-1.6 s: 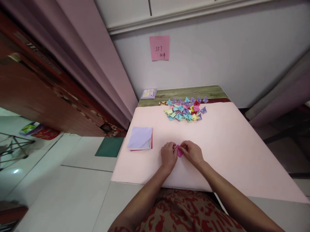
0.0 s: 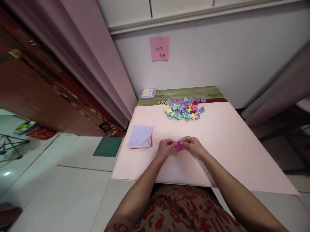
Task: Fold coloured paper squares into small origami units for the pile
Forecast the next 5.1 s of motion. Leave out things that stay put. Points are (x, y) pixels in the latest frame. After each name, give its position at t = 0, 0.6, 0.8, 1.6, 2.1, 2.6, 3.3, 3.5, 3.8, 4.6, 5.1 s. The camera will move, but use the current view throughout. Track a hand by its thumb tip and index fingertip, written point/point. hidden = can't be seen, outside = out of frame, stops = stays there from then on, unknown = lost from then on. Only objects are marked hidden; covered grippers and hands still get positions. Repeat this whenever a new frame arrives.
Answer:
left hand: (177, 143)/(176, 145) (177, 142)/(179, 143) (176, 148)/(179, 150) stops
right hand: (180, 142)/(180, 143) (182, 143)/(181, 144) (183, 147)/(180, 148) (183, 148)/(183, 146) (184, 149)/(181, 147) (185, 151)/(181, 149) (183, 151)/(182, 151) (183, 151)/(181, 150) (182, 148)/(180, 149) (181, 147)/(180, 148) (180, 148)/(177, 146)

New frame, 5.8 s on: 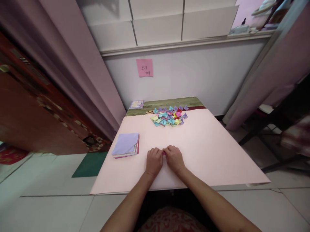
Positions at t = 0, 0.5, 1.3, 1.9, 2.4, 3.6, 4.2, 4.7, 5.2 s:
magenta origami unit: (164, 152) (163, 153) (165, 154) (162, 154) (163, 152) (166, 134) (166, 135) stops
left hand: (161, 154)/(164, 155) (161, 154)/(164, 153) (161, 156)/(164, 155) (160, 156)/(163, 154) (162, 153)/(163, 154) (167, 134)/(167, 135) (166, 135)/(165, 137) stops
right hand: (166, 152)/(164, 152) (165, 155)/(163, 152) (165, 154)/(163, 151) (163, 154)/(164, 154) (165, 151)/(165, 153) (170, 135)/(168, 134) (167, 137)/(168, 137) stops

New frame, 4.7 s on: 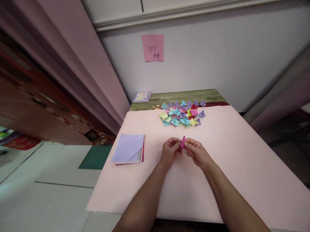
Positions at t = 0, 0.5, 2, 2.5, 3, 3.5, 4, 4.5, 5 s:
left hand: (181, 142)/(181, 143) (181, 145)/(181, 146) (183, 146)/(181, 141) (181, 145)/(183, 146) (183, 145)/(183, 147) (169, 139)/(172, 138) (181, 145)/(185, 141) (175, 143)/(179, 143) (179, 147)/(179, 149)

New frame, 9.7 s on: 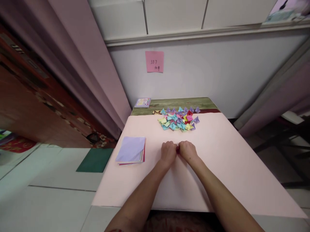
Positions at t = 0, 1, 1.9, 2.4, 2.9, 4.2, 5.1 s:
magenta origami unit: (178, 149) (172, 133) (167, 129) (164, 127) stops
lavender paper square: (131, 149) (131, 149) (131, 149) (131, 149) (132, 148) (186, 149) (184, 142)
left hand: (175, 149)/(177, 153) (169, 131)/(171, 129) (173, 131)/(174, 122) (164, 140)/(163, 131) (145, 155)/(139, 150) (176, 159)/(180, 155) (176, 150)/(178, 141)
right hand: (181, 148)/(181, 150) (192, 151)/(190, 151) (191, 150)/(189, 151) (192, 150)/(190, 151) (191, 153)/(191, 152) (192, 156)/(190, 150) (207, 145)/(207, 138)

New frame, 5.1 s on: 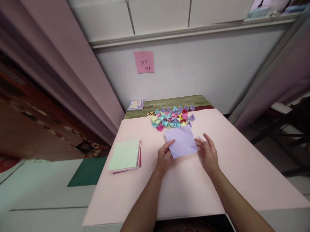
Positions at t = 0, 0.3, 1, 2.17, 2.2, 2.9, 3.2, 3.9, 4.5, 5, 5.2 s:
lavender paper square: (181, 142) (182, 142) (184, 141) (171, 144) (171, 144) (176, 144) (177, 145) (179, 150) (181, 147) (186, 155) (179, 147)
right hand: (205, 142)/(204, 135) (191, 147)/(195, 139) (184, 145)/(186, 144) (189, 147)/(189, 137) (189, 148)/(189, 138) (184, 149)/(186, 152) (184, 149)/(185, 143) (183, 153)/(183, 155) (182, 150)/(183, 147) (190, 143)/(185, 148) (197, 142)/(189, 139)

